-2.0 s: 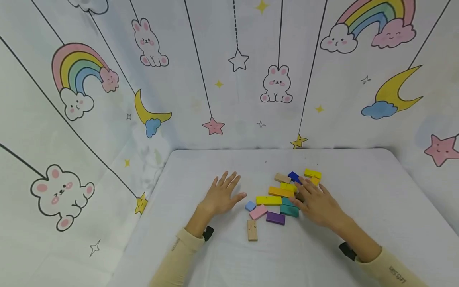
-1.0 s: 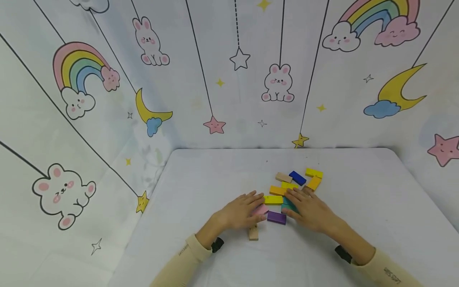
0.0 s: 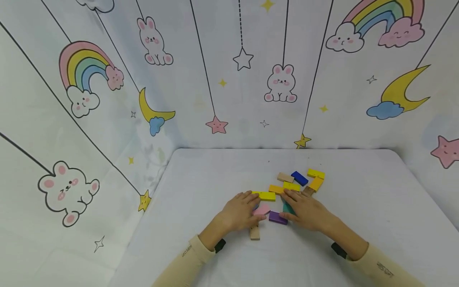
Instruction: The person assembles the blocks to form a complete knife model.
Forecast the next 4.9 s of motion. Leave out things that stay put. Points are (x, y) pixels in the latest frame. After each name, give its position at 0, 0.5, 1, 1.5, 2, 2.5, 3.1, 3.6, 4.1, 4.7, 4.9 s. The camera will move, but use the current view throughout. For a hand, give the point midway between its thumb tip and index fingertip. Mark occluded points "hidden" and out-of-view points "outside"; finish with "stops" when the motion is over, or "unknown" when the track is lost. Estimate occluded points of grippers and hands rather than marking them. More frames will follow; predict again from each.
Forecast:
long yellow block: (263, 195) (256, 193) (251, 190) (247, 186) (242, 182) (241, 179) (240, 177) (240, 175) stops
long orange block: (281, 190) (279, 189) (278, 188) (277, 187) (273, 184) (269, 181) (266, 178) (264, 175) (262, 173) stops
short yellow block: (292, 186) (292, 185) (291, 184) (289, 181) (288, 179) stops
left hand: (264, 208) (258, 205) (253, 203) unknown
right hand: (283, 205) (281, 204) (280, 203) (278, 200) (273, 196) (269, 192) (266, 189) (264, 186) (262, 183) unknown

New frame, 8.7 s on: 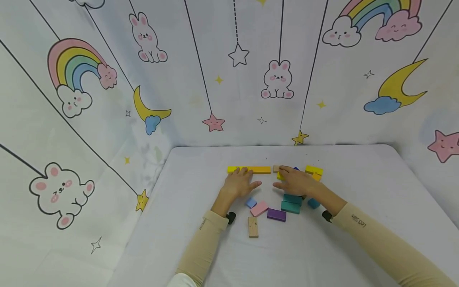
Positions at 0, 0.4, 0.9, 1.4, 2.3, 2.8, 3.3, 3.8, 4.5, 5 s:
short yellow block: (284, 176) (284, 176) (284, 176) (284, 176) (285, 176) (289, 177) (292, 178) (296, 178) (296, 175) (295, 173)
right hand: (278, 178) (277, 178) (276, 178) (275, 178) (283, 187) (288, 189) (292, 190) (296, 189) (296, 187) (295, 183)

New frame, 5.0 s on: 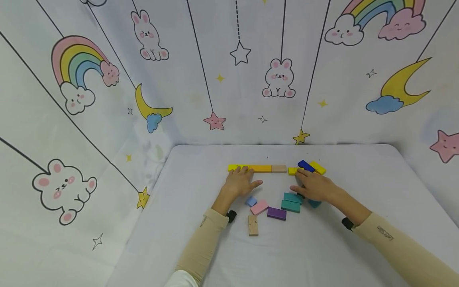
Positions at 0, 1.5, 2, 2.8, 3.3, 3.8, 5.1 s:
right hand: (295, 182) (293, 179) (296, 177) (304, 178) (306, 180) (308, 183) (313, 183)

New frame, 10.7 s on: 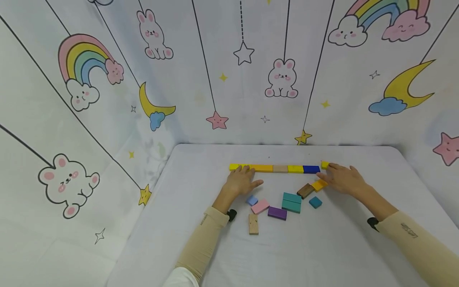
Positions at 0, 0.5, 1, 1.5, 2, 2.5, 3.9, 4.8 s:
short orange block: (319, 185) (319, 185) (319, 185) (319, 185) (319, 185) (318, 185) (312, 180) (302, 179)
right hand: (326, 173) (326, 175) (326, 176) (325, 175) (324, 176) (322, 185) (315, 189) (305, 189)

